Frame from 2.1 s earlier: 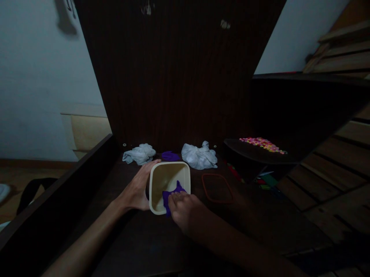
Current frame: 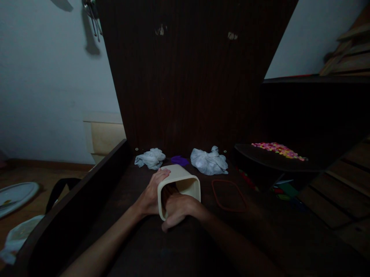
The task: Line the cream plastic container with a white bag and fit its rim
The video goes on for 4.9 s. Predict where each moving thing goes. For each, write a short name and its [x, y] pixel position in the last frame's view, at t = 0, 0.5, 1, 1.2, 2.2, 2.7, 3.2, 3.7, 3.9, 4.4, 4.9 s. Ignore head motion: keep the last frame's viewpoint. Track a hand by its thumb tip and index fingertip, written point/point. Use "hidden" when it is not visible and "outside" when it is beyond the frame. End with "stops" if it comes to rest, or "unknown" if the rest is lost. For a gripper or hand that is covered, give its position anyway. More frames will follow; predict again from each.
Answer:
purple cloth: [170, 205] [169, 205] [176, 195] [169, 196] [172, 204] [178, 199] hidden hidden hidden [172, 207] [180, 196]
left hand: [174, 206]/[169, 175] [171, 207]/[166, 173] [171, 210]/[169, 174] [172, 209]/[168, 175] [171, 206]/[167, 172] [172, 209]/[170, 174] [173, 206]/[169, 174] [173, 201]/[168, 172] [171, 196]/[167, 171] [172, 203]/[167, 171] [174, 205]/[168, 169]
right hand: [161, 234]/[166, 216] [169, 263]/[162, 206] [166, 249]/[169, 198] [169, 245]/[167, 202] [171, 215]/[160, 206] [177, 210]/[170, 201] [168, 241]/[167, 208] [164, 238]/[168, 214] [163, 243]/[159, 202] [172, 217]/[164, 208] [183, 213]/[178, 196]

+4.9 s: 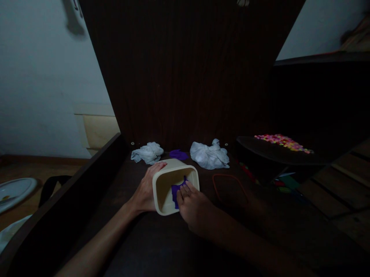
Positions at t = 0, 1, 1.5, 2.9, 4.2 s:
purple cloth: [179, 192] [160, 188] [163, 204] [163, 194] [180, 189]
left hand: [172, 203]/[164, 166] [170, 190]/[162, 164] [169, 189]/[164, 164] [167, 189]/[160, 164] [173, 198]/[167, 168]
right hand: [182, 210]/[176, 192] [155, 196]/[158, 194] [155, 227]/[160, 201] [158, 273]/[154, 198] [169, 250]/[172, 191]

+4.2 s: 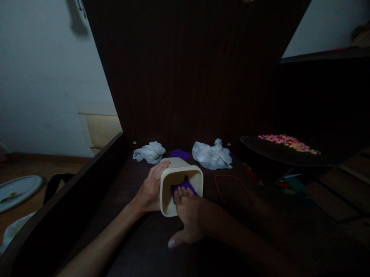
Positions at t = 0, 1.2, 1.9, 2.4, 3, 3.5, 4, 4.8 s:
purple cloth: [182, 189] [182, 185] hidden hidden [165, 197] [168, 200] [176, 194] [186, 185]
left hand: [175, 197]/[169, 167] [175, 195]/[168, 168] [175, 196]/[170, 170] [174, 192]/[167, 166] [172, 190]/[166, 165] [172, 192]/[167, 166] [172, 191]/[167, 165] [177, 196]/[172, 168]
right hand: [170, 250]/[173, 191] [161, 237]/[165, 190] [170, 237]/[173, 204] [159, 240]/[162, 200] outside/[158, 199] [166, 274]/[162, 202] [157, 253]/[165, 198] [164, 239]/[171, 190]

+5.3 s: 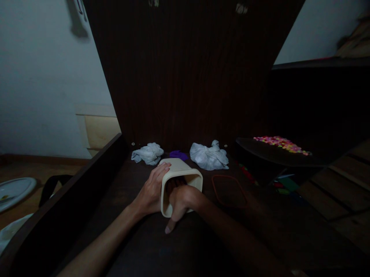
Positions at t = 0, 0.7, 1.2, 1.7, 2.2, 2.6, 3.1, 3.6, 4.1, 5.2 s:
cream plastic container: [180, 185] [178, 185] [173, 183] [174, 182] [176, 184] [174, 181] [177, 175] [180, 170] [177, 182] [181, 188]
purple cloth: [181, 186] [176, 186] [172, 194] [163, 192] [177, 197] [175, 191] [175, 187] [171, 187] [159, 192] hidden
left hand: [174, 196]/[171, 169] [171, 191]/[165, 168] [167, 191]/[162, 166] [167, 189]/[162, 164] [171, 194]/[165, 166] [169, 191]/[162, 162] [169, 192]/[158, 159] [169, 190]/[164, 163] [167, 188]/[162, 165] [176, 200]/[172, 172]
right hand: [171, 239]/[172, 212] [156, 239]/[162, 207] [152, 274]/[154, 196] [137, 242]/[154, 184] [170, 229]/[167, 200] [174, 211]/[165, 197] [177, 211]/[166, 190] [167, 192]/[165, 190] [151, 213]/[153, 193] [164, 237]/[166, 196]

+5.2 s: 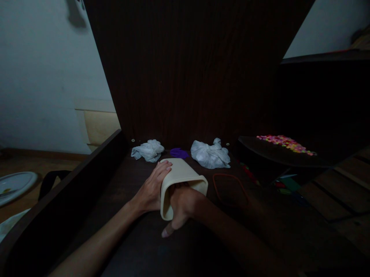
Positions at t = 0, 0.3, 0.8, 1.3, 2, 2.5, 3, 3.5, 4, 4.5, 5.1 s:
cream plastic container: [182, 186] [179, 185] [178, 185] [178, 185] [180, 184] [178, 182] [174, 179] [173, 179] [181, 165] [173, 177] [178, 182]
purple cloth: hidden hidden hidden [171, 199] [183, 186] [175, 186] [164, 187] [175, 190] [173, 184] [155, 194] [176, 193]
left hand: [176, 198]/[173, 170] [173, 195]/[168, 169] [172, 191]/[167, 168] [170, 194]/[167, 167] [172, 193]/[171, 168] [172, 193]/[167, 167] [167, 188]/[162, 161] [168, 190]/[161, 159] [169, 184]/[162, 159] [166, 185]/[157, 161] [172, 194]/[163, 164]
right hand: [163, 236]/[166, 194] [160, 236]/[167, 189] [145, 235]/[148, 198] [156, 240]/[157, 205] [164, 227]/[164, 187] [161, 231]/[167, 206] [153, 250]/[154, 192] [182, 207]/[168, 193] [177, 192]/[169, 185] [151, 214]/[151, 197] [161, 232]/[167, 195]

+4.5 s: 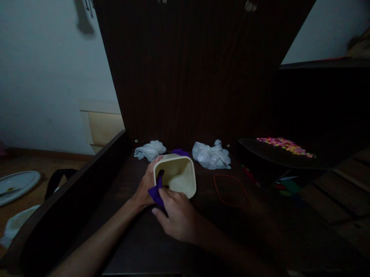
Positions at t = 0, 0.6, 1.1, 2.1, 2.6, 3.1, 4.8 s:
cream plastic container: [175, 176] [180, 181] [182, 182] [179, 181] [181, 181] [179, 177] [176, 178]
purple cloth: [158, 192] [178, 192] [180, 192] [182, 194] [181, 180] [173, 181] hidden
left hand: [168, 183]/[160, 160] [173, 192]/[166, 163] [176, 193]/[172, 167] [174, 194]/[167, 162] [175, 190]/[172, 165] [172, 187]/[165, 162] [174, 193]/[164, 159]
right hand: [154, 210]/[154, 195] [163, 229]/[169, 193] [176, 228]/[170, 185] [174, 227]/[171, 200] [165, 237]/[169, 197] [151, 217]/[160, 195] unknown

